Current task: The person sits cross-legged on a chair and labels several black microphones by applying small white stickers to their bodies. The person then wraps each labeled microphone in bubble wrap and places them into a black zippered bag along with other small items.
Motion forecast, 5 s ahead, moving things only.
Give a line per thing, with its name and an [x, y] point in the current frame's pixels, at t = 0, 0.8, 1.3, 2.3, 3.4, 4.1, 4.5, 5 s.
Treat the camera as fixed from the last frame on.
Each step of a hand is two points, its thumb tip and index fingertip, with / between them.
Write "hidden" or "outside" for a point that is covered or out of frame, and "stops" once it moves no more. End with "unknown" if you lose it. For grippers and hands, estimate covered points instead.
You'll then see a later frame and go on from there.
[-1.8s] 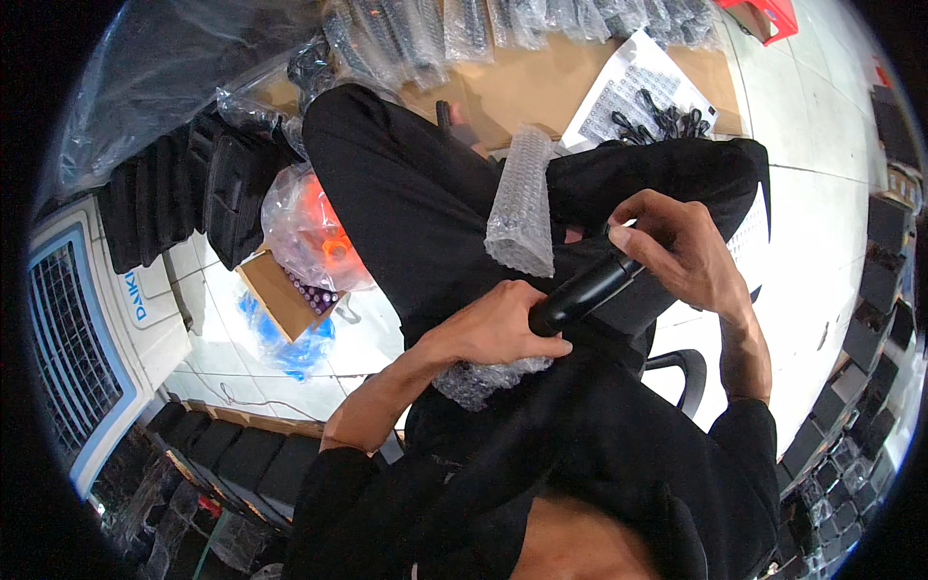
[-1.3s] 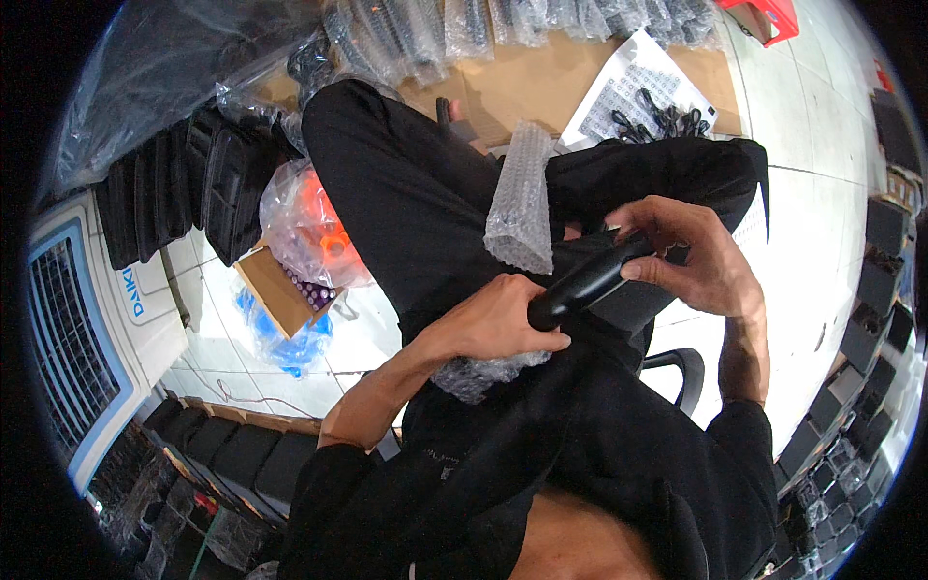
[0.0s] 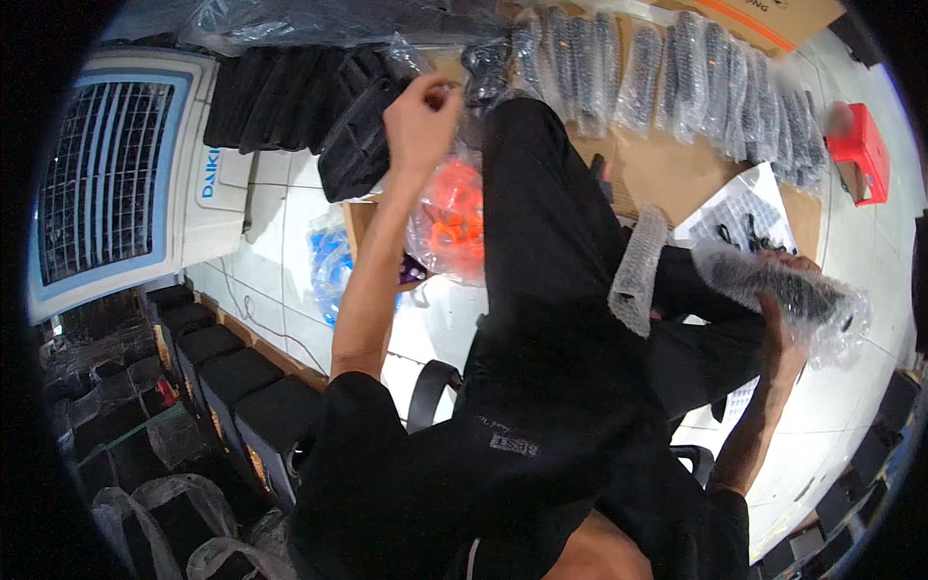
bubble wrap sleeve: [638, 271] [644, 264] [728, 224] hidden hidden hidden hidden hidden
bubble-wrapped microphones: [783, 294] hidden hidden hidden [574, 231] [611, 254] [615, 261] [596, 282]
black zippered case: [362, 141] [360, 120] [551, 203] [587, 274] [546, 276] stops
left hand: [463, 96]/[449, 82] [371, 123]/[356, 108] [463, 299]/[474, 288] [613, 237]/[604, 195] [504, 231]/[479, 183] [597, 322]/[586, 257] [599, 351]/[602, 283] [573, 364]/[578, 296]
right hand: [750, 284]/[775, 254] [654, 313]/[625, 260] [701, 216]/[701, 218] unknown

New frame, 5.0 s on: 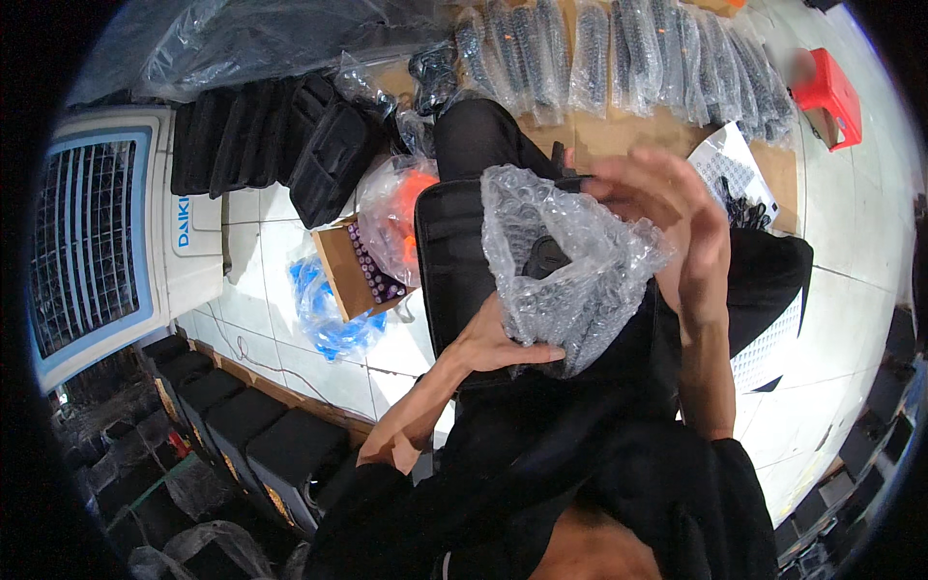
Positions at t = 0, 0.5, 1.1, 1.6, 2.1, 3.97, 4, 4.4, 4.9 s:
bubble-wrapped microphones: [568, 273] [582, 277] [650, 304] [645, 158] [510, 156] [519, 309] [520, 295] [515, 274] [519, 276]
black zippered case: [515, 278] [515, 278] [515, 278] [549, 305] [550, 298] [579, 330] [585, 320] [598, 299] [593, 283]
left hand: [557, 360]/[554, 290] [556, 360]/[555, 291] [540, 326]/[525, 227] [501, 287]/[503, 269] [523, 327]/[515, 326] [472, 227]/[474, 223] [468, 217]/[472, 215] [463, 182]/[485, 195] [513, 240]/[478, 199]
right hand: [711, 208]/[632, 151] [717, 300]/[695, 175] [669, 309]/[676, 236] [852, 66]/[810, 26] [535, 19]/outside [520, 254]/[520, 219] [518, 243]/[521, 205] [519, 254]/[522, 219] [582, 273]/[565, 180]

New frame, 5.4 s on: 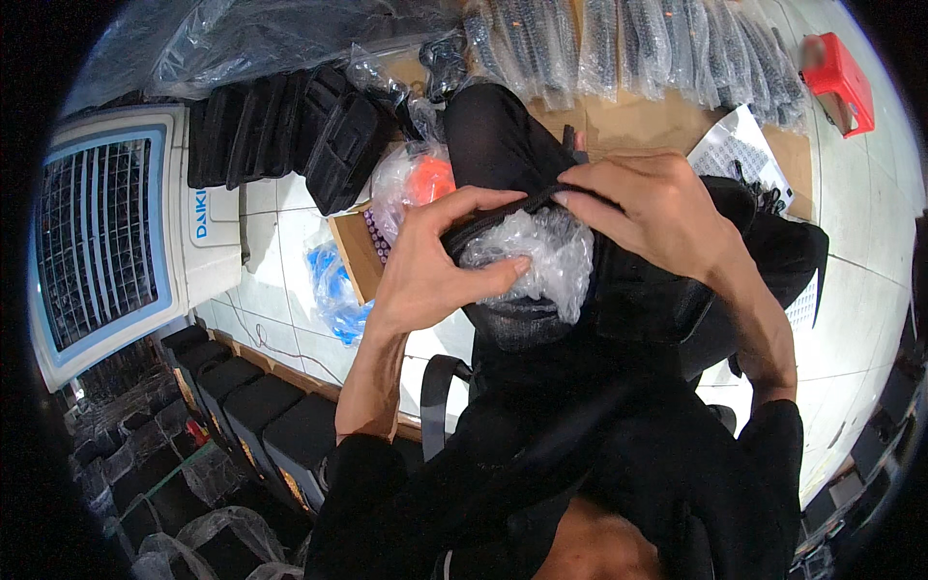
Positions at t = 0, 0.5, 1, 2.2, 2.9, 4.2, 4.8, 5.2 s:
bubble-wrapped microphones: [529, 271] [532, 281] [532, 263] [522, 253] [523, 252] [508, 254] [505, 251] [514, 255]
black zippered case: [606, 268] [603, 281] [596, 260] [583, 252] [583, 247] [560, 248] [565, 241] [569, 248]
left hand: [518, 265]/[516, 205] [520, 244]/[513, 205] [512, 196]/[504, 160] [502, 183]/[500, 160] [505, 186]/[505, 161] [496, 188]/[494, 168] [502, 188]/[503, 165] [502, 187]/[503, 164]
right hand: [577, 213]/[574, 186] [561, 233]/[571, 186] [546, 206]/[560, 163] [570, 225]/[569, 192] [541, 175]/[547, 140] [642, 173]/[647, 151] [528, 263]/[532, 251] [619, 177]/[621, 158]

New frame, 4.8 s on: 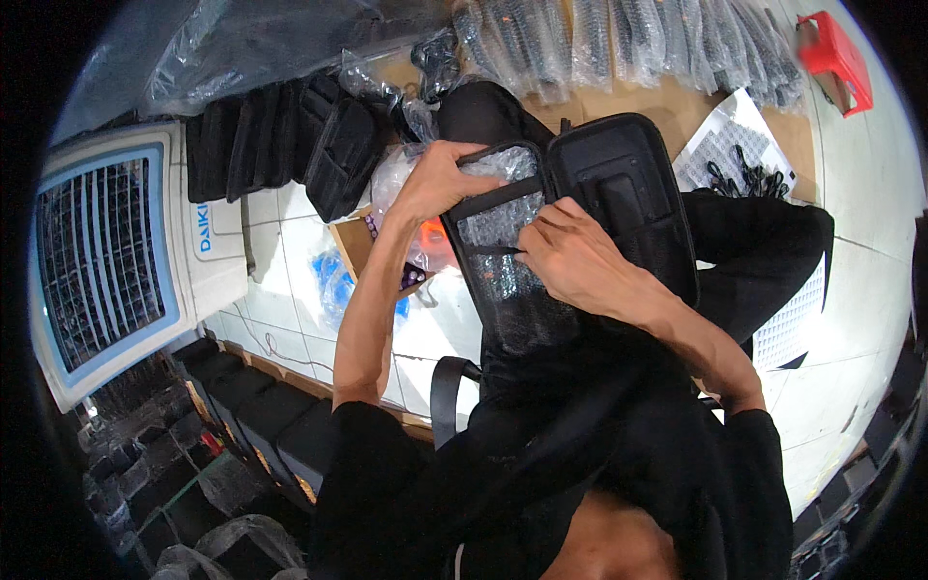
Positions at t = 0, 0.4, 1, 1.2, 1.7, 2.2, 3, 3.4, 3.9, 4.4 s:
black zippered case: [568, 236] [574, 243] [548, 243] [547, 241] [549, 240] [557, 241] stops
pair of purple batteries: hidden hidden hidden hidden hidden hidden hidden hidden [377, 254] [532, 190]
left hand: [502, 186]/[501, 163] [502, 185]/[501, 161] [473, 190]/[475, 161] [465, 181]/[464, 141] [472, 159]/[457, 129] [353, 203]/[356, 204] [393, 247]/[384, 235] [395, 243]/[393, 243] [377, 252]/[369, 253] [499, 210]/[484, 188]
right hand: [531, 261]/[535, 248] [619, 169]/[620, 150] [664, 215]/[659, 228] [665, 229]/[664, 227] [758, 154]/[762, 159] [744, 154]/[752, 159] [740, 160]/[747, 162] [736, 159]/[745, 165] [729, 156]/[735, 160] [679, 218]/[683, 215]

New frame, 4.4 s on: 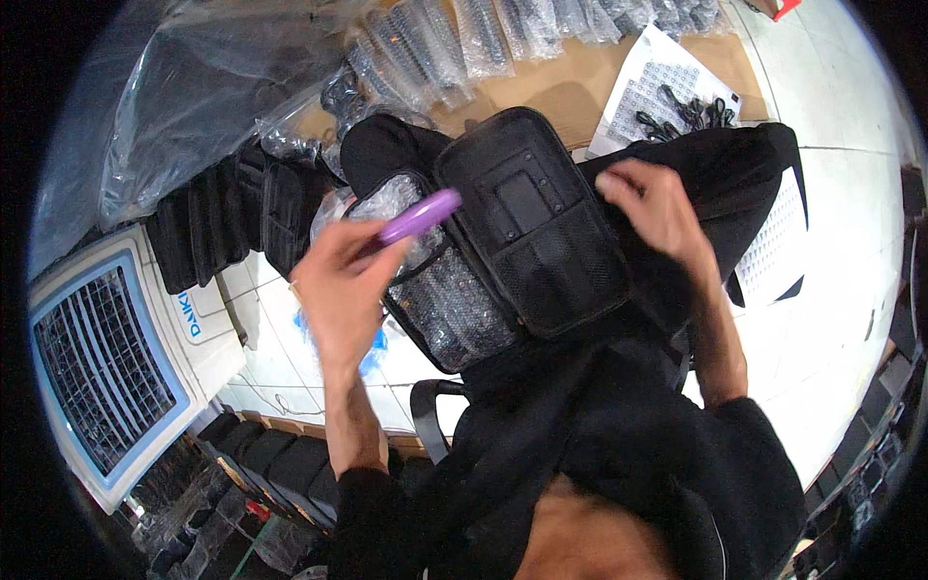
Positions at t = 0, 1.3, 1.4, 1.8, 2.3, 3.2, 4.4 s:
pair of purple batteries: [419, 216] [562, 201] [568, 207] [584, 227] [602, 267] stops
coiled black cable: hidden hidden hidden hidden [660, 126] [653, 128] [573, 201]
left hand: [398, 243]/[380, 227] [552, 191]/[551, 178] [559, 196]/[560, 184] [579, 223]/[566, 197] [578, 225]/[563, 206] [576, 247]/[564, 227] [570, 234]/[559, 221]
right hand: [606, 184]/[613, 179] [615, 255]/[618, 240] [615, 255]/[618, 240] [614, 254]/[619, 239] [616, 255]/[621, 239] [650, 133]/[657, 119] [581, 198]/[581, 191]

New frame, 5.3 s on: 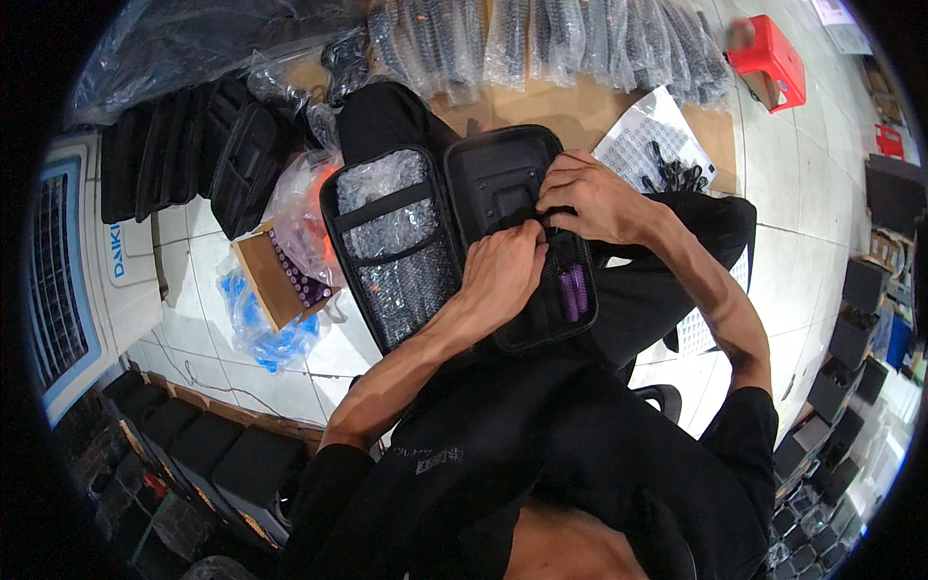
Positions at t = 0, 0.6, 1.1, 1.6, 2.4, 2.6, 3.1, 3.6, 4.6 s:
blue star-shaped ring: hidden hidden hidden hidden hidden hidden [266, 310] [320, 231] [488, 210]
left hand: [541, 248]/[533, 241] [318, 207]/[311, 202] [237, 303]/[247, 306] [277, 308]/[273, 303] [271, 286]/[271, 282] [280, 290]/[283, 284] [253, 318]/[253, 311] [291, 215]/[299, 212] [498, 179]/[478, 164]
right hand: [556, 223]/[546, 208] [631, 143]/[633, 133] [635, 169]/[637, 163] [632, 174]/[636, 170] [634, 180]/[642, 181] [629, 176]/[634, 176] [634, 177]/[639, 178] [627, 175]/[631, 173] [560, 179]/[554, 164]

